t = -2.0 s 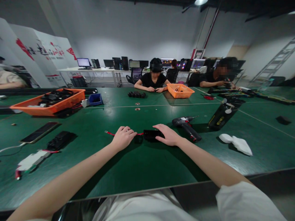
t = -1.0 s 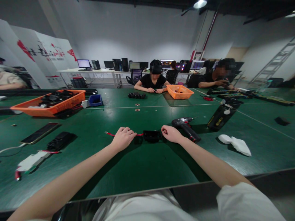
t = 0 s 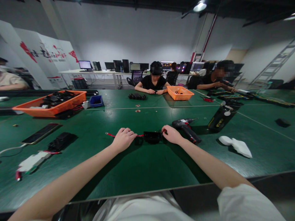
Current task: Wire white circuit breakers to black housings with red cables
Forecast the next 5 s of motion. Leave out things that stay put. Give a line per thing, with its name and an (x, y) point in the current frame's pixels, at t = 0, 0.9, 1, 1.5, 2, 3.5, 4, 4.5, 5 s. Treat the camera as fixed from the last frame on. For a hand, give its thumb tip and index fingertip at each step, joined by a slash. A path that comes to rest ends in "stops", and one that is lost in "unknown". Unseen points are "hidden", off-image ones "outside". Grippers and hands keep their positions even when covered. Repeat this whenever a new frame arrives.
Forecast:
black housing: (152, 136) (152, 136) (152, 136) (152, 136) (148, 137) (145, 138) stops
right hand: (164, 133)/(163, 132) (163, 132)/(162, 132) (164, 132)/(162, 131) (164, 131)/(162, 131) (150, 133)/(149, 132) (149, 143)/(144, 134) (149, 143)/(145, 135) (177, 129)/(186, 126) (178, 124)/(181, 128)

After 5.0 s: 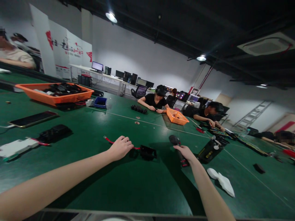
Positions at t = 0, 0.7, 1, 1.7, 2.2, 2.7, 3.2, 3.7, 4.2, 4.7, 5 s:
black cordless drill: (178, 149) (173, 147) (172, 147) (171, 146) (171, 145) (171, 145) stops
right hand: (174, 145)/(176, 150) (169, 139)/(164, 143) (168, 139)/(163, 143) (167, 139)/(162, 144) (167, 138)/(163, 142) (168, 138)/(162, 141) (166, 139)/(162, 144) stops

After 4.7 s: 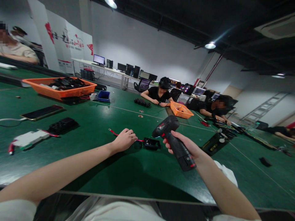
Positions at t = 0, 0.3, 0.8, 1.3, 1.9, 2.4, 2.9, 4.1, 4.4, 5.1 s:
black cordless drill: (174, 140) (174, 140) (174, 140) (175, 139) (175, 139) (175, 139) (176, 140) (178, 147) (178, 148) (183, 147)
right hand: (170, 132)/(165, 139) (169, 132)/(165, 139) (170, 132)/(165, 138) (170, 131)/(165, 137) (171, 131)/(165, 136) (171, 131)/(166, 136) (171, 131)/(167, 138) (174, 146)/(179, 149) (168, 146)/(171, 136) (157, 146)/(155, 137)

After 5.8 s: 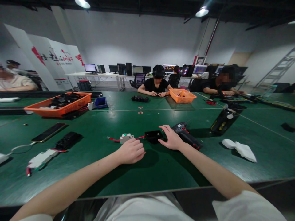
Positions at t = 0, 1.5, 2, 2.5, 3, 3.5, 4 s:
black housing: (153, 136) (154, 135) (154, 135) (141, 123) (110, 121) (108, 121) (108, 118)
white circuit breaker with red cables: (126, 138) (125, 137) (125, 136) (117, 133) (99, 142) (100, 141) hidden
left hand: (144, 153)/(141, 152) (147, 141)/(149, 135) (146, 140)/(148, 136) (137, 126)/(134, 126) (108, 123)/(105, 125) (108, 122)/(102, 122) (110, 122)/(109, 118)
right hand: (160, 139)/(159, 128) (150, 165)/(158, 166) (149, 164)/(158, 165) (149, 164)/(159, 165) (149, 164)/(159, 165) (149, 164)/(158, 165) (122, 157)/(131, 156)

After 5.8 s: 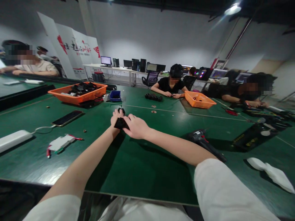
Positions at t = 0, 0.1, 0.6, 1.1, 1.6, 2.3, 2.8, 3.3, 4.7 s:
black housing: hidden (121, 111) (121, 114) (127, 114) (128, 114) (129, 113) (129, 113) hidden hidden
black housing: (122, 123) (133, 129) (159, 149) stops
short red cable: (78, 139) (78, 139) (78, 139) (78, 139) (78, 139) (76, 138) (74, 140) (121, 121) (172, 143)
right hand: (123, 128)/(123, 119) (134, 133)/(135, 124) (161, 154)/(160, 144) (160, 152)/(159, 142) (156, 153)/(155, 138) (75, 141)/(76, 136) (79, 139)/(77, 141) (126, 126)/(127, 123) (132, 118)/(135, 116)

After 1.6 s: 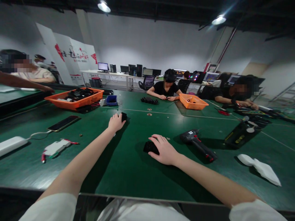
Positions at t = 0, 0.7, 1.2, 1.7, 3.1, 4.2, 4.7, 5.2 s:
white circuit breaker: (57, 147) (57, 147) (57, 147) (57, 147) (57, 147) (80, 134) (162, 136) (165, 139)
short red cable: (74, 143) (72, 142) (69, 144) (115, 124) (164, 142) hidden hidden hidden
right hand: (149, 152)/(148, 139) (70, 144)/(71, 139) (74, 143)/(73, 145) (121, 128)/(121, 125) (126, 120)/(129, 118) (87, 138)/(85, 132) (166, 143)/(164, 136) (169, 146)/(168, 140)

